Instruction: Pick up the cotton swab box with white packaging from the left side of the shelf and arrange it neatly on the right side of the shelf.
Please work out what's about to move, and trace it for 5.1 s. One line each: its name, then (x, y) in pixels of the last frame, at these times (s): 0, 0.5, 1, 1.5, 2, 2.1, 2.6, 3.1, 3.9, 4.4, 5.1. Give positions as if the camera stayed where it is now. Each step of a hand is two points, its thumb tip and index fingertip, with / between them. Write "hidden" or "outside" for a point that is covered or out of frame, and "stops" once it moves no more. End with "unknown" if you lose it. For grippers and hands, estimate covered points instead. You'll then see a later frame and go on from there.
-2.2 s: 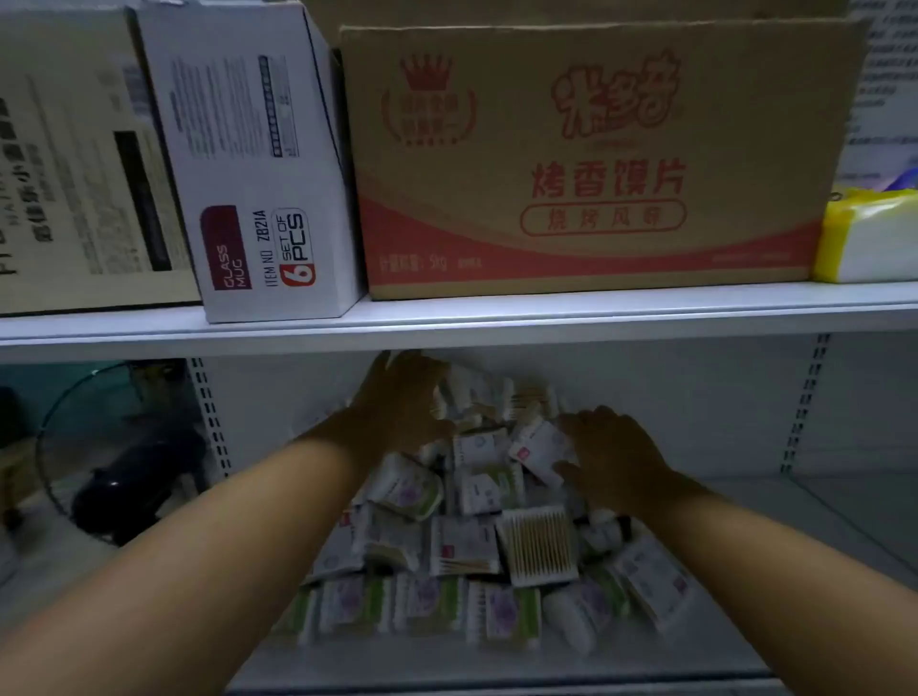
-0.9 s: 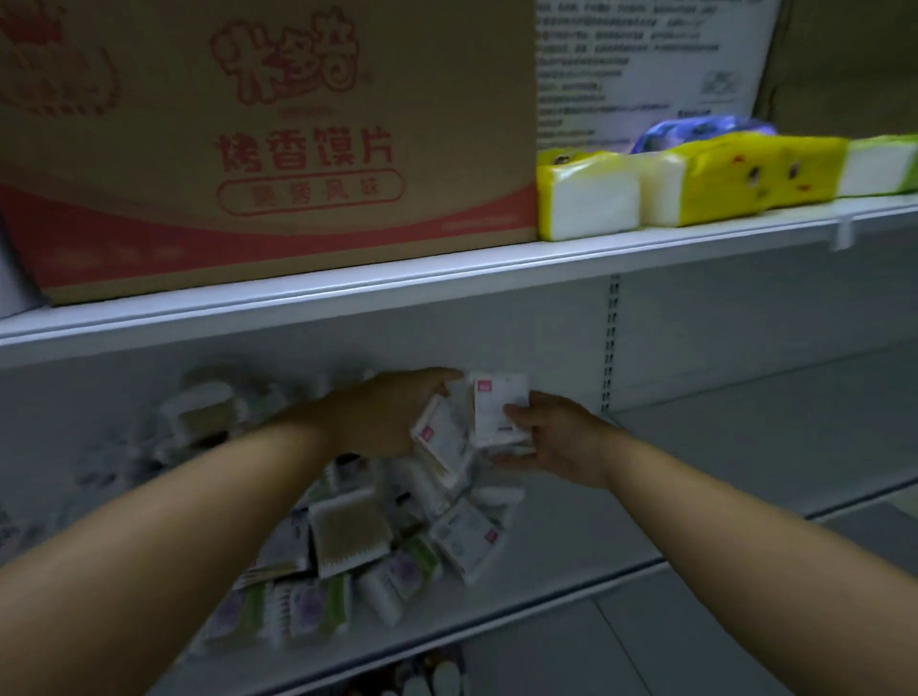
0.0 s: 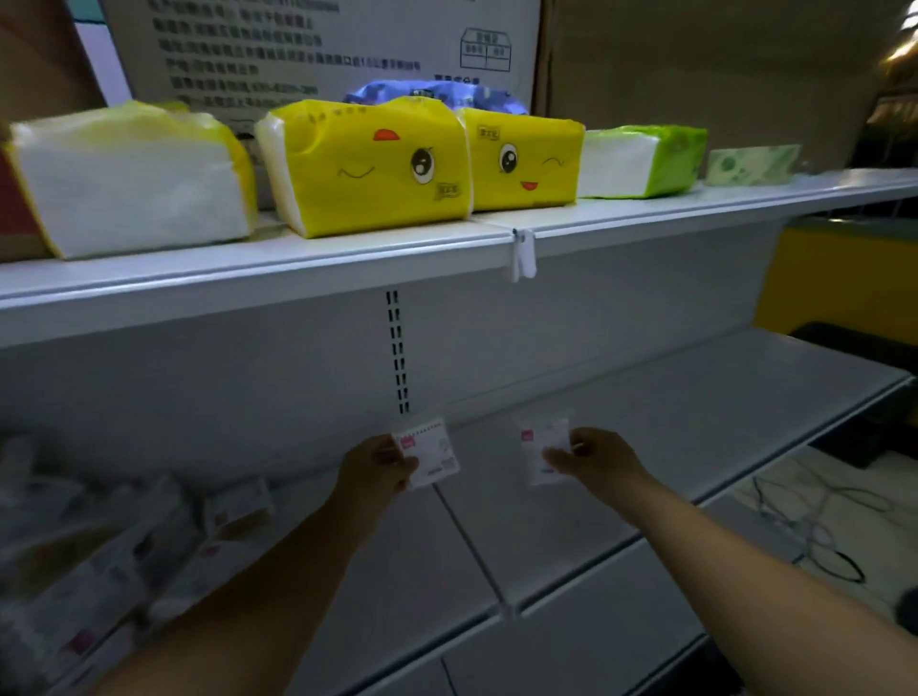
white cotton swab pack: (427, 452) (436, 423) stops
white cotton swab pack: (545, 449) (516, 413) (475, 403) stops
left hand: (415, 465)/(412, 452) (424, 434)/(417, 423) (423, 436)/(408, 423) (425, 443)/(397, 425) (308, 507)/(280, 454) (234, 549)/(204, 487) outside outside outside outside outside
right hand: (543, 450)/(567, 462) (523, 421)/(537, 421) (481, 407)/(478, 392) (478, 402)/(481, 400) (476, 421)/(480, 434) (416, 469)/(412, 456) (14, 667)/outside outside outside outside outside

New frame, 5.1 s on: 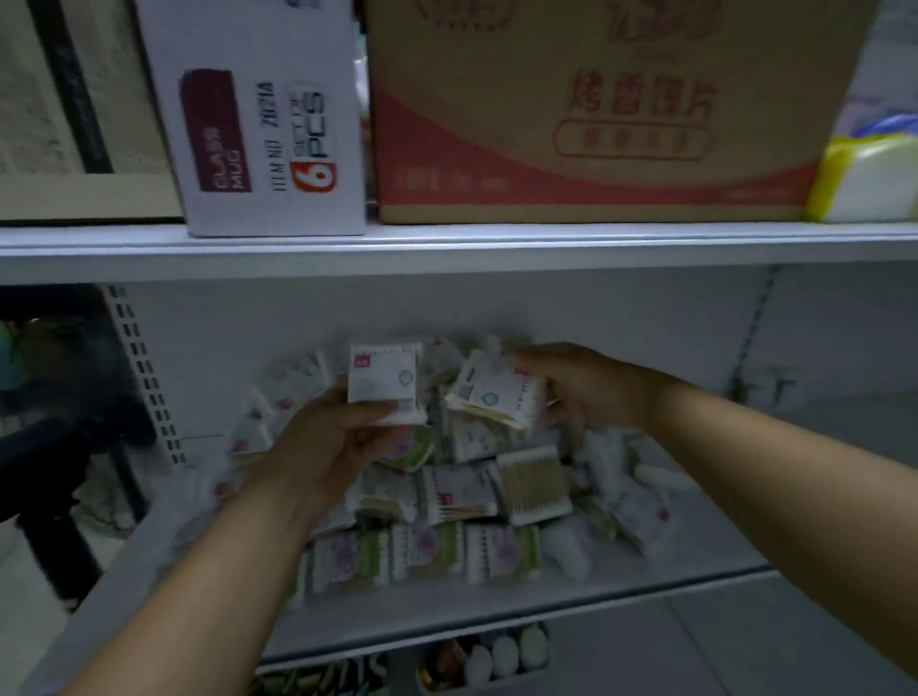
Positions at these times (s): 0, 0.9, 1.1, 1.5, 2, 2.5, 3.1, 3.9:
white cotton swab pack: (386, 382) (898, 473) (888, 449) (859, 418) (836, 392) (822, 391) (815, 390) (828, 389)
white cotton swab pack: (496, 389) outside outside outside (892, 389) (871, 385) (858, 381) (854, 384)
left hand: (395, 403)/(397, 377) (912, 494)/(893, 463) (897, 460)/(883, 436) (868, 428)/(856, 417) (838, 398)/(819, 387) (823, 398)/(798, 388) (818, 392)/(800, 406) (857, 494)/(778, 425)
right hand: (505, 361)/(498, 374) outside outside outside (882, 380)/(877, 376) (871, 395)/(855, 362) (861, 388)/(854, 364) (863, 463)/(802, 415)

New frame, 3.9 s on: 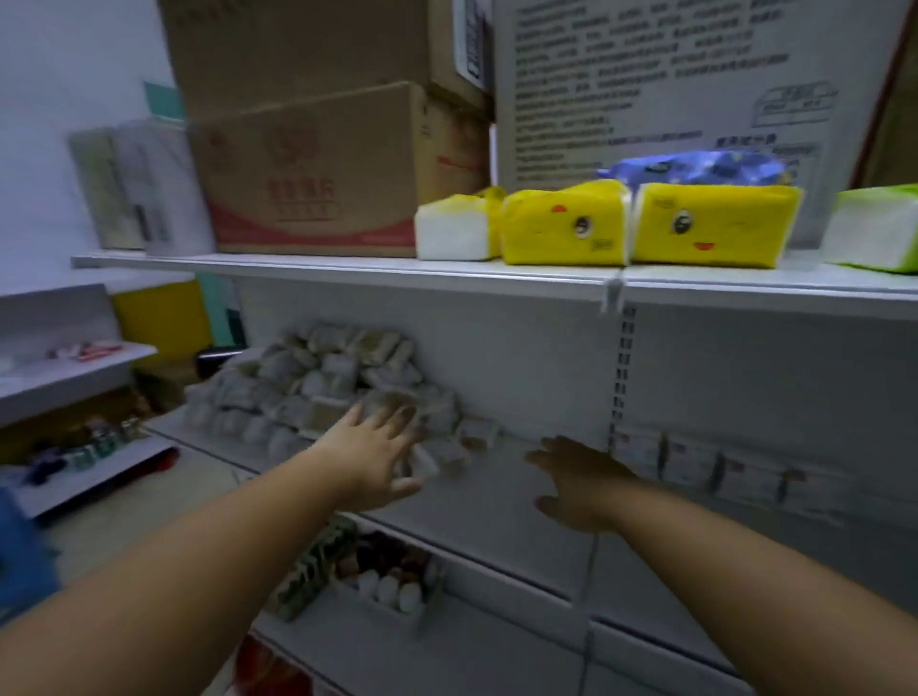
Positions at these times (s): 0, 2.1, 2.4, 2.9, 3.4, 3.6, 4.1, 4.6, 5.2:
white cotton swab pack: hidden (357, 318) (423, 360) (631, 545) (777, 542) (852, 539) (896, 517) (891, 508) (902, 509)
white cotton swab pack: hidden (372, 345) (435, 388) (751, 659) (884, 617) outside outside outside outside
left hand: (421, 476)/(424, 416) (353, 345)/(356, 312) (426, 364)/(429, 361) (622, 563)/(620, 530) (777, 566)/(758, 533) (854, 561)/(829, 526) (878, 525)/(858, 497) (869, 512)/(853, 503) (877, 511)/(866, 514)
right hand: (527, 493)/(521, 440) (409, 374)/(413, 360) (464, 420)/(479, 403) (766, 690)/(771, 665) (894, 648)/(905, 633) outside outside outside outside

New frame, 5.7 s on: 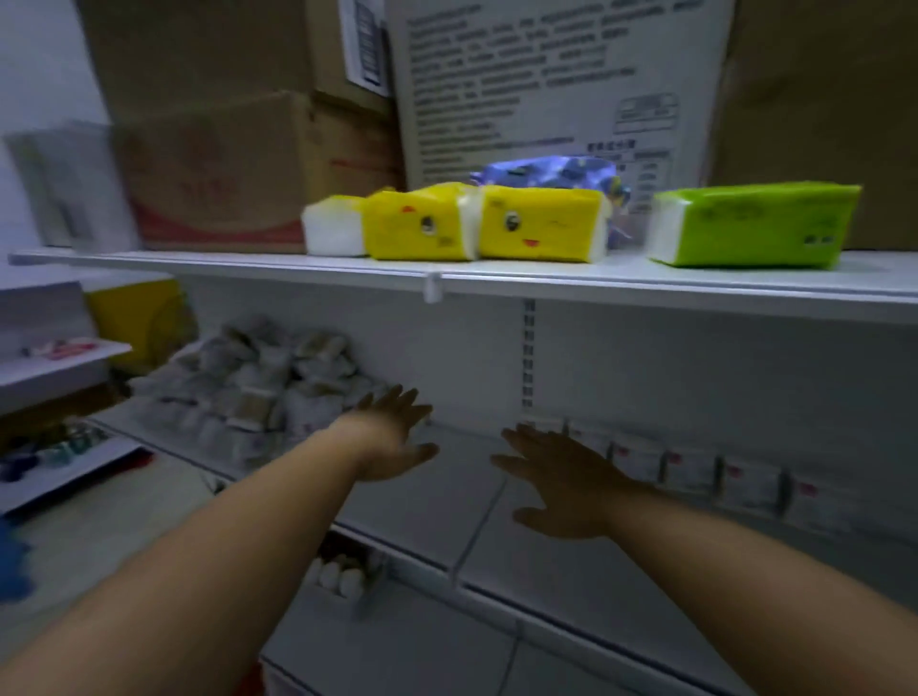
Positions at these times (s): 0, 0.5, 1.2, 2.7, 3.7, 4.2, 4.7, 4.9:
white cotton swab pack: hidden hidden hidden (206, 301) (467, 490) (533, 443) stops
white cotton swab pack: hidden hidden hidden (241, 306) (516, 558) (575, 504) (569, 443) (571, 443)
left hand: (438, 441)/(430, 394) (242, 460)/(249, 423) (221, 378)/(222, 355) (218, 299)/(230, 290) (461, 498)/(469, 480) (526, 454)/(525, 442) (530, 449)/(528, 423) (524, 449)/(519, 419)
right hand: (506, 506)/(487, 442) (329, 487)/(315, 437) (274, 367)/(271, 345) (265, 313)/(272, 313) (547, 571)/(563, 564) (599, 497)/(620, 477) (587, 449)/(590, 440) (589, 448)/(584, 431)

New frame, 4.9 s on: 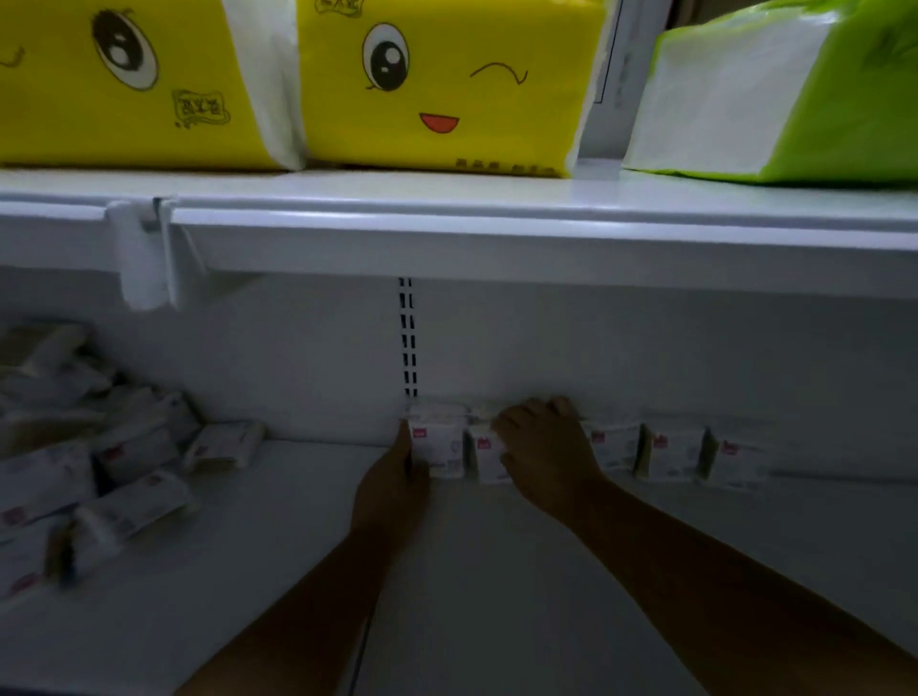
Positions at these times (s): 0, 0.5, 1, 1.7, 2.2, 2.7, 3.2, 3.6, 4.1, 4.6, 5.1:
white cotton swab pack: hidden hidden hidden hidden outside outside outside outside outside (381, 633) (550, 508)
white cotton swab pack: hidden hidden hidden hidden outside outside outside outside outside outside (631, 540)
left hand: (420, 456)/(406, 413) (422, 452)/(398, 412) (129, 411)/(142, 341) outside outside outside outside outside outside (380, 631)/(389, 606) (541, 515)/(538, 491)
right hand: (507, 445)/(497, 422) (509, 483)/(507, 446) (272, 511)/(252, 437) outside outside outside outside outside outside outside (629, 550)/(658, 532)

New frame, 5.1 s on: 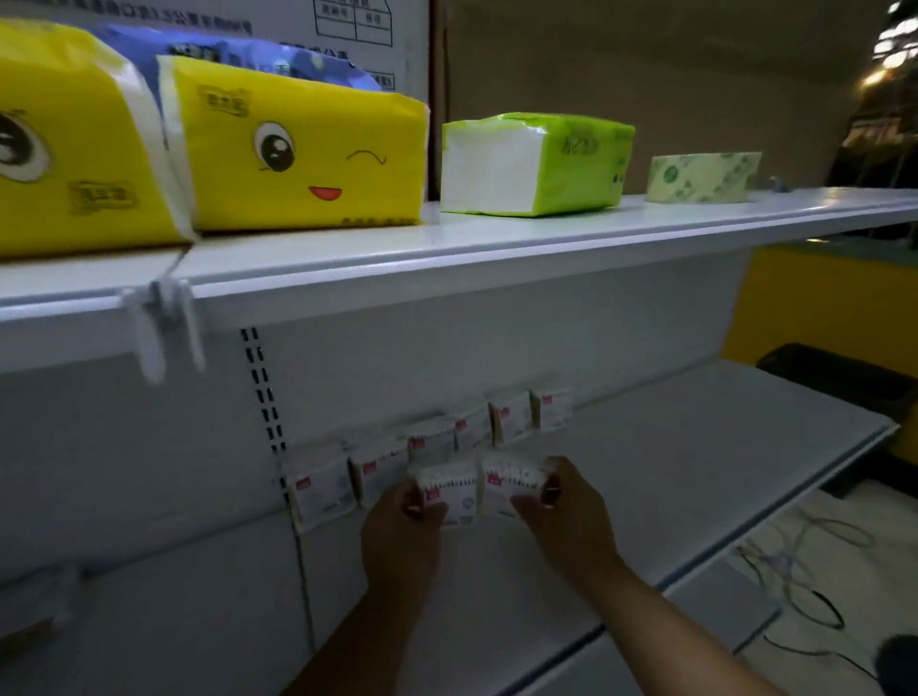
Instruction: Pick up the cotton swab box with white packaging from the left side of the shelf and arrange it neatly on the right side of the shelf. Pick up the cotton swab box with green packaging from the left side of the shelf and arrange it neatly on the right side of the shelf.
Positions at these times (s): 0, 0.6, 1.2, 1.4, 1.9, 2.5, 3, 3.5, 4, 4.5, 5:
white cotton swab pack: (448, 494) (446, 456) (439, 450) stops
white cotton swab pack: (514, 487) (485, 439) stops
left hand: (442, 503)/(433, 486) (452, 483)/(442, 458) (451, 483)/(447, 465) (455, 486)/(449, 471) outside unknown
right hand: (514, 495)/(528, 472) (491, 446)/(485, 406) (493, 444)/(481, 415) (494, 441)/(483, 410) (159, 665)/(71, 600) outside outside outside outside outside outside

